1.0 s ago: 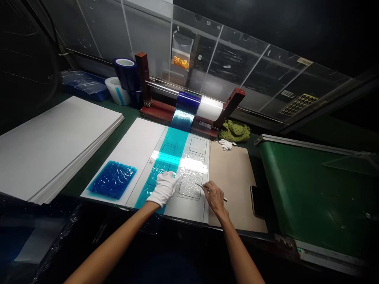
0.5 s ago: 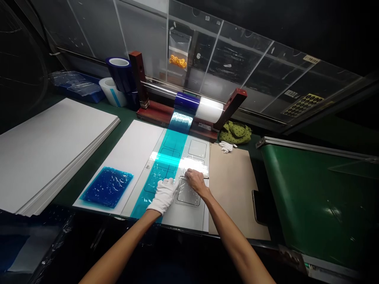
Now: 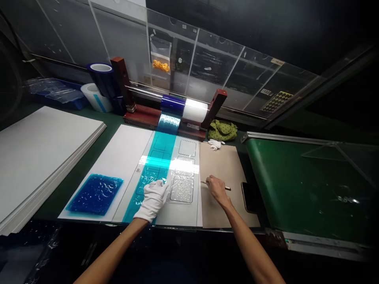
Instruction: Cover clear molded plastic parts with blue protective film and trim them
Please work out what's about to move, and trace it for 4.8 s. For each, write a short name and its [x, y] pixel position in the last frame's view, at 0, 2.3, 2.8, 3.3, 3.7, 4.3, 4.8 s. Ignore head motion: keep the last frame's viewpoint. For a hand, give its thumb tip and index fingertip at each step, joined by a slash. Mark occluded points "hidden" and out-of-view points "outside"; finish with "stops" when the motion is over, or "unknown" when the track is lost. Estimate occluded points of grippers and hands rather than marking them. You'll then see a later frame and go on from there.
slim craft knife: [216, 185] [218, 184] [207, 210] [201, 215] [175, 182] [163, 173] [192, 181]
clear square plastic part: [182, 189] [165, 196] [158, 156] [159, 162] stops
left hand: [168, 191]/[168, 187] [173, 195]/[175, 192] [158, 153]/[153, 152] [156, 147]/[153, 144] [142, 180]/[143, 176] [140, 184]/[140, 178] [111, 219]/[102, 226]
right hand: [209, 182]/[207, 185] [211, 181]/[209, 182] [205, 208]/[203, 210] [200, 213]/[199, 214] [166, 179]/[164, 181] [155, 171]/[155, 175] [182, 177]/[181, 182]

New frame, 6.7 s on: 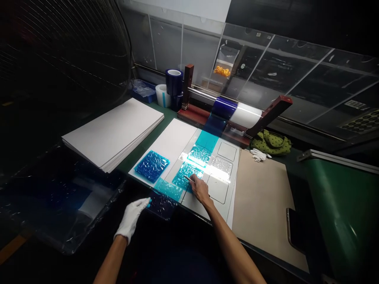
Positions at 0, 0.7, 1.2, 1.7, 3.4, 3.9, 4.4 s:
slim craft knife: [198, 187] [213, 193] [203, 196] [202, 195] [214, 200] [222, 197] [235, 189]
blue film-covered plastic part: [188, 177] [188, 177] [188, 177] [185, 177] hidden [162, 135] [166, 131]
stack of blue film-covered parts: [152, 166] [152, 166] [152, 166] [152, 166] hidden [161, 138] [165, 133]
left hand: [150, 198]/[150, 198] [141, 161]/[140, 160] [168, 186]/[169, 187] [175, 179]/[177, 181] unknown
right hand: [192, 181]/[190, 180] [213, 190]/[211, 190] [202, 194]/[202, 195] [202, 194]/[202, 197] [212, 198]/[212, 201] [220, 197]/[220, 199] [237, 191]/[235, 191]

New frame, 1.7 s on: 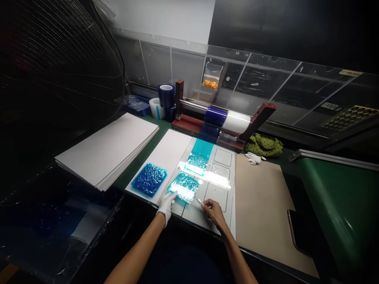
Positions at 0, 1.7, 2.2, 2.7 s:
slim craft knife: [203, 205] [215, 209] [223, 205] [235, 195]
blue film-covered plastic part: [184, 187] hidden [158, 147] [161, 143]
stack of blue film-covered parts: [149, 180] hidden [158, 150] [161, 145]
right hand: [202, 204]/[203, 207] [212, 207]/[214, 210] [221, 205]/[221, 207] [237, 197]/[235, 197]

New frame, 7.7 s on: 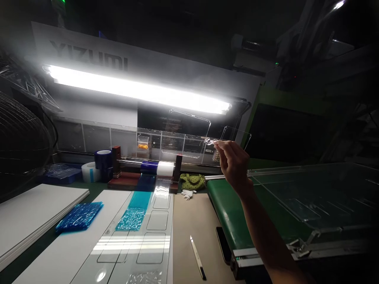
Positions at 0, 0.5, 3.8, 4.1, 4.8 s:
slim craft knife: [198, 257] [198, 257] [199, 249] outside outside
clear square plastic part: [187, 133] [160, 182] [132, 254] [140, 283] outside
clear square plastic part: [236, 144] [206, 181] [182, 215] stops
clear plastic sprue: [211, 142] [183, 172] hidden hidden hidden
right hand: [216, 148]/[212, 146] [190, 176]/[185, 177] [192, 238]/[191, 243] [172, 259]/[165, 283] outside

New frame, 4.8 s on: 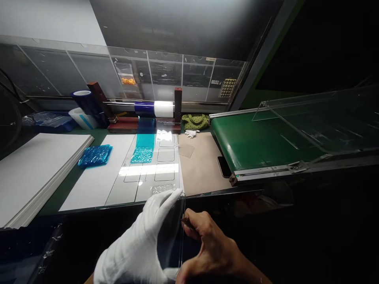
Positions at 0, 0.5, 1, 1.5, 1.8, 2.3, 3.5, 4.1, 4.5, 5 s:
slim craft knife: [188, 223] [189, 227] [204, 175] stops
clear square plastic part: [172, 234] [176, 231] [152, 198] [158, 206] [163, 194] [164, 174] [164, 180] stops
clear square plastic part: [187, 150] [187, 150] [187, 150] [187, 150] [187, 150] [187, 150] [186, 149] [172, 179] [186, 196] [204, 225]
clear plastic sprue: hidden hidden hidden hidden hidden hidden [176, 144] [173, 159] [197, 184] [216, 221]
left hand: [184, 276]/[183, 191] [187, 274]/[184, 189] [130, 197]/[155, 187] [127, 189]/[164, 184] [132, 184]/[162, 182] [127, 210]/[148, 211] [121, 213]/[139, 208] [163, 201]/[151, 169] [188, 209]/[175, 166] [212, 247]/[210, 205]
right hand: outside/[176, 230] outside/[184, 246] [202, 175]/[197, 170] [144, 224]/[142, 179] [154, 202]/[153, 168] [162, 179]/[159, 161] [175, 143]/[178, 140] [180, 155]/[178, 158] [215, 177]/[206, 178] [217, 215]/[212, 221]

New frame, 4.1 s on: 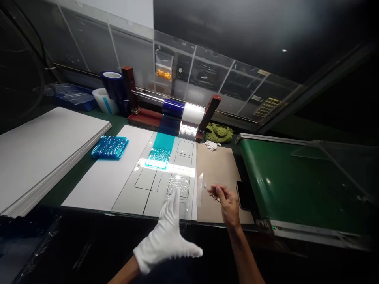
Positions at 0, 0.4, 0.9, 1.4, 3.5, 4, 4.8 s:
slim craft knife: [220, 199] [220, 199] [220, 199] [220, 199] [230, 250] outside outside
clear square plastic part: [192, 204] [211, 235] [226, 280] outside outside outside outside
clear plastic sprue: [205, 188] [237, 236] outside outside hidden hidden hidden
left hand: [194, 250]/[178, 193] [228, 276]/[217, 208] outside/[248, 268] outside outside/[165, 266] outside outside
right hand: [217, 187]/[211, 187] [266, 239]/[248, 229] outside outside [242, 256]/[233, 257] outside unknown

